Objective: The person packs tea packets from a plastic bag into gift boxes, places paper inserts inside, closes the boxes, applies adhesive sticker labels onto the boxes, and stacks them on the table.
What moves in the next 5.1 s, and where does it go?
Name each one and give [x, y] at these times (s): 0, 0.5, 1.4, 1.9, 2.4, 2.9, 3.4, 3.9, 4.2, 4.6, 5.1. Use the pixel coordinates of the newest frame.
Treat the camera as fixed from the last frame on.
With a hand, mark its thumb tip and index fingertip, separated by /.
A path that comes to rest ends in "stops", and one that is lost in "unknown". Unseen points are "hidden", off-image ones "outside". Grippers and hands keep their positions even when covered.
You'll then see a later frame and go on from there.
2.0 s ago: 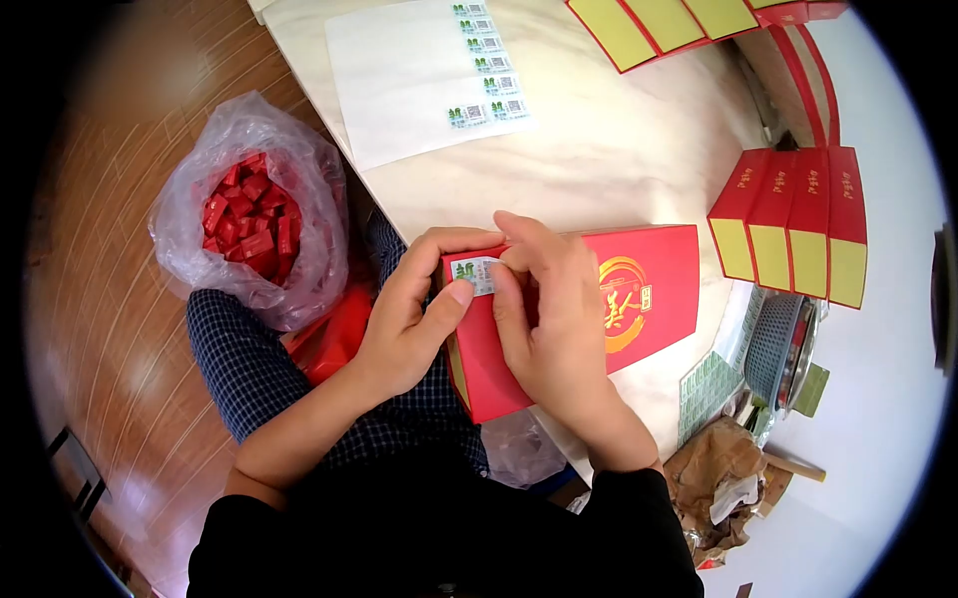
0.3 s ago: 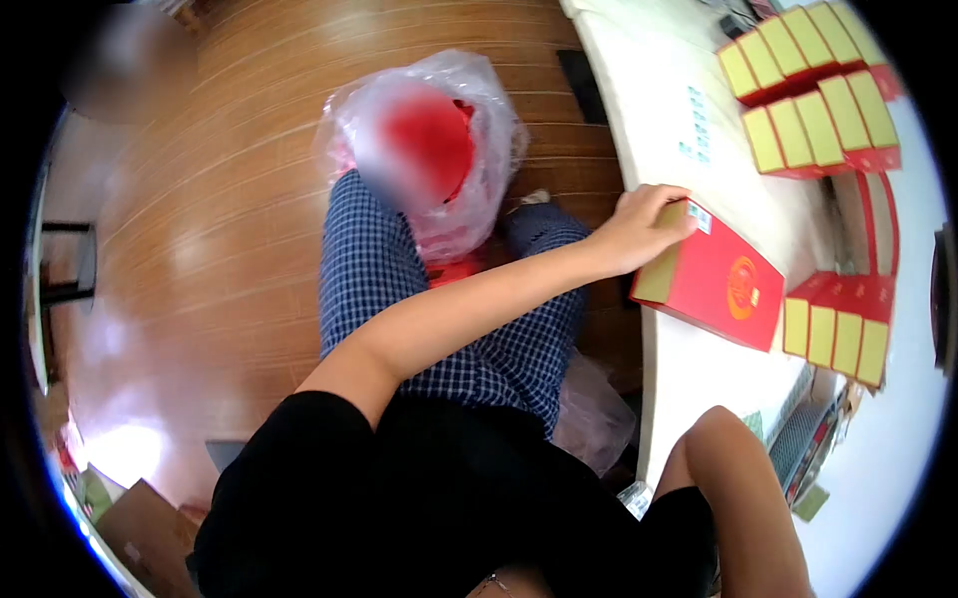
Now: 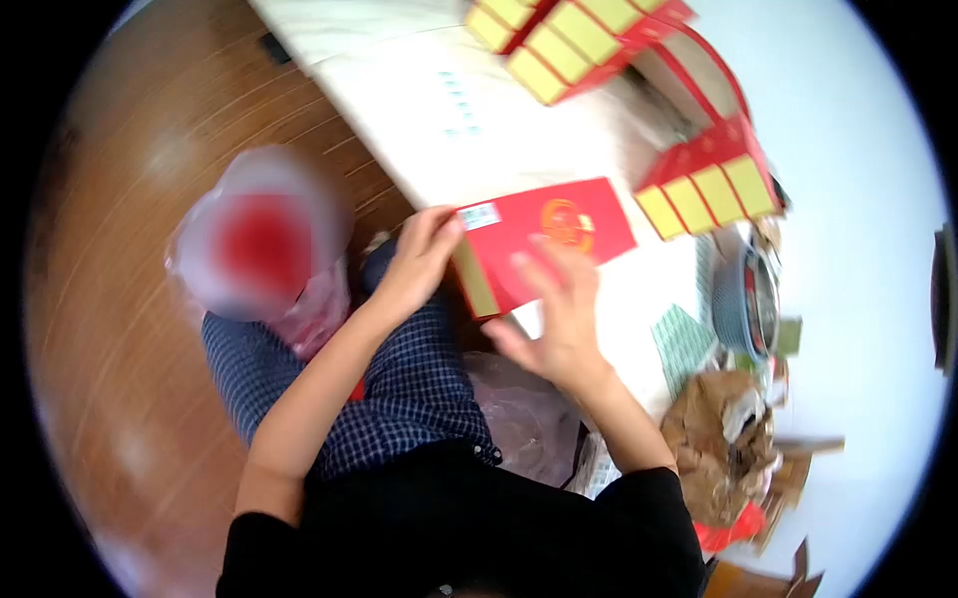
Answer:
red and yellow gift box: [542, 242] [671, 228] [585, 236] [585, 236] [585, 235] [585, 236] [583, 236] [575, 229] [564, 224] stops
green sticker label: hidden hidden hidden hidden hidden hidden hidden [734, 227] [585, 253] [567, 251] [565, 252]
left hand: [455, 222]/[454, 213] [519, 247]/[510, 181] [532, 293]/[545, 241] unknown
right hand: [499, 337]/[532, 266] [639, 282]/[705, 255] [692, 282]/[704, 295] [698, 284]/[704, 291] [698, 281]/[701, 282] [707, 284]/[709, 286] [704, 282]/[706, 285] [738, 232]/[739, 229] [587, 250]/[596, 238] [563, 252]/[572, 244] [560, 255]/[569, 245]

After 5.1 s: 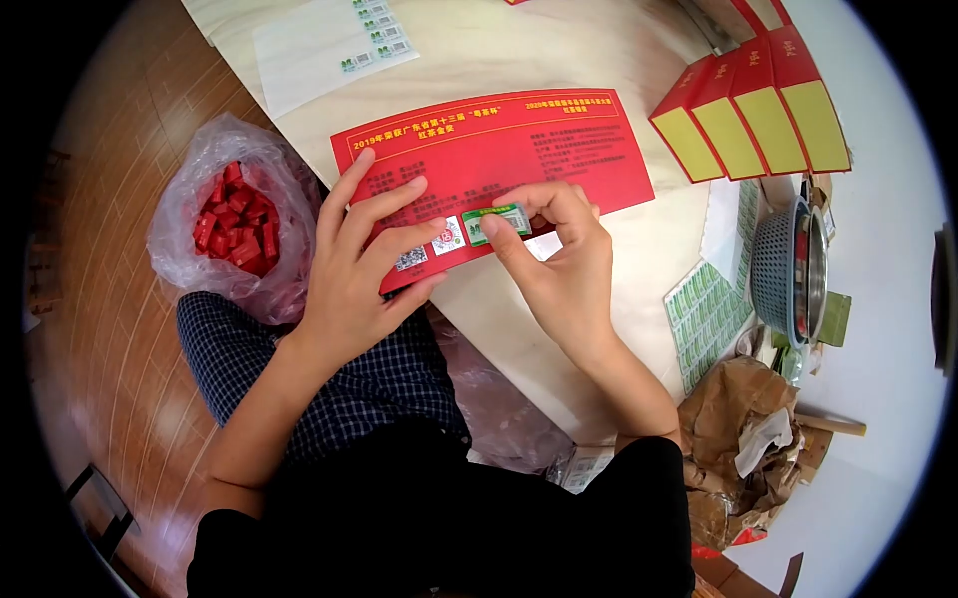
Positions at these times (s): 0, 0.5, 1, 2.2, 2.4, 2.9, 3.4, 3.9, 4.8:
red and yellow gift box: [491, 174] [493, 173] hidden [496, 180] [492, 168] [429, 222] outside hidden hidden
green sticker label: [495, 223] [497, 223] [496, 223] [504, 218] [498, 214] [437, 288] [719, 67] hidden hidden
right hand: [488, 229]/[503, 211] [489, 227]/[503, 212] [490, 226]/[502, 213] [625, 147]/[632, 131] [636, 156]/[638, 137] [578, 201]/[599, 178] [638, 155]/[693, 93] unknown

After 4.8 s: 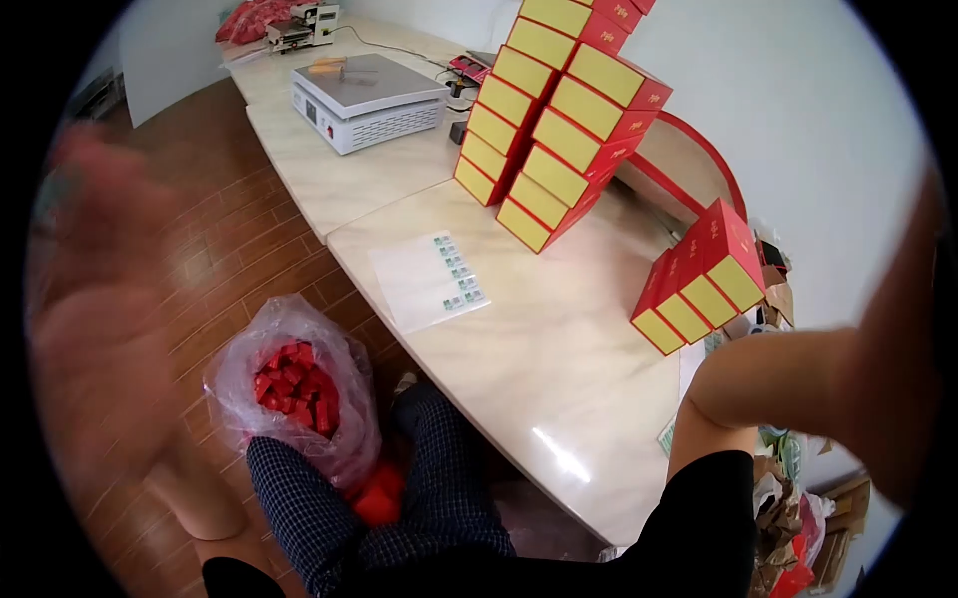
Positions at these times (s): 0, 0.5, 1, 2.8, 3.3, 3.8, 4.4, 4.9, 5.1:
red and yellow gift box: [732, 254] [732, 254] [732, 254] hidden [720, 250] [509, 356] [517, 370] [528, 333] [535, 325]
right hand: [810, 340]/[771, 110] outside/[471, 594] outside unknown

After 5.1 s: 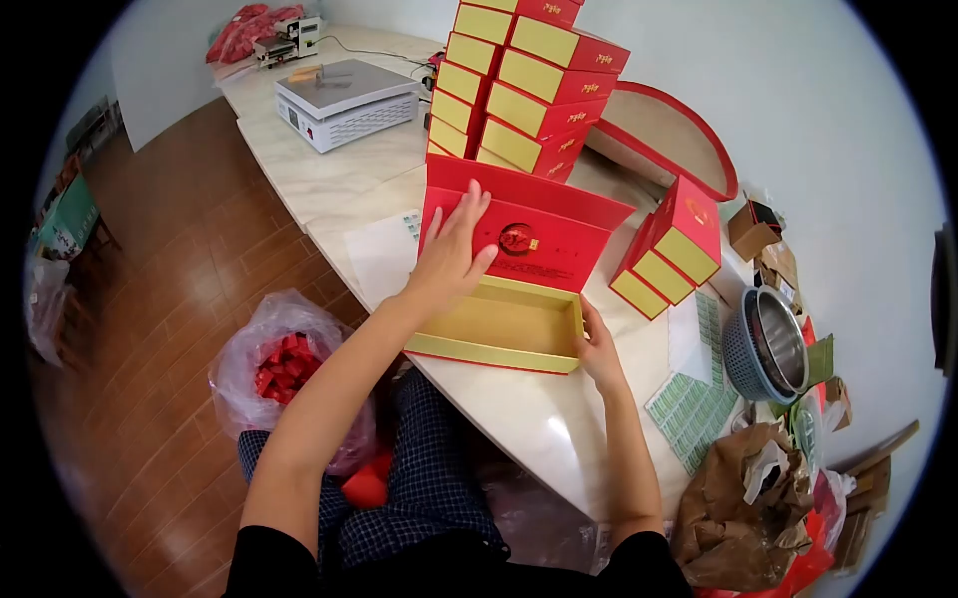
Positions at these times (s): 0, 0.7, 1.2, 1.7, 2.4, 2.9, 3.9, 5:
red and yellow gift box: [501, 292] [505, 286] [494, 269] stops
clear plastic bag of red tea packets: [287, 374] [287, 374] [278, 380] [292, 385] [267, 383] [265, 385] [278, 386] [278, 386]
handful of red tea packets: hidden hidden hidden hidden hidden hidden [282, 394] [257, 360]
left hand: [489, 239]/[470, 182] [346, 302]/[352, 286] [255, 426]/[233, 418] [261, 421]/[243, 427] [215, 431]/[215, 421] [213, 428]/[204, 422] [236, 387]/[245, 393] [258, 375]/[241, 349]
right hand: [574, 338]/[576, 295] [587, 327]/[593, 300] [326, 401]/[310, 388] [305, 385]/[327, 360] [323, 331]/[324, 334] [331, 353]/[326, 355] [304, 408]/[316, 398] [268, 357]/[267, 361]

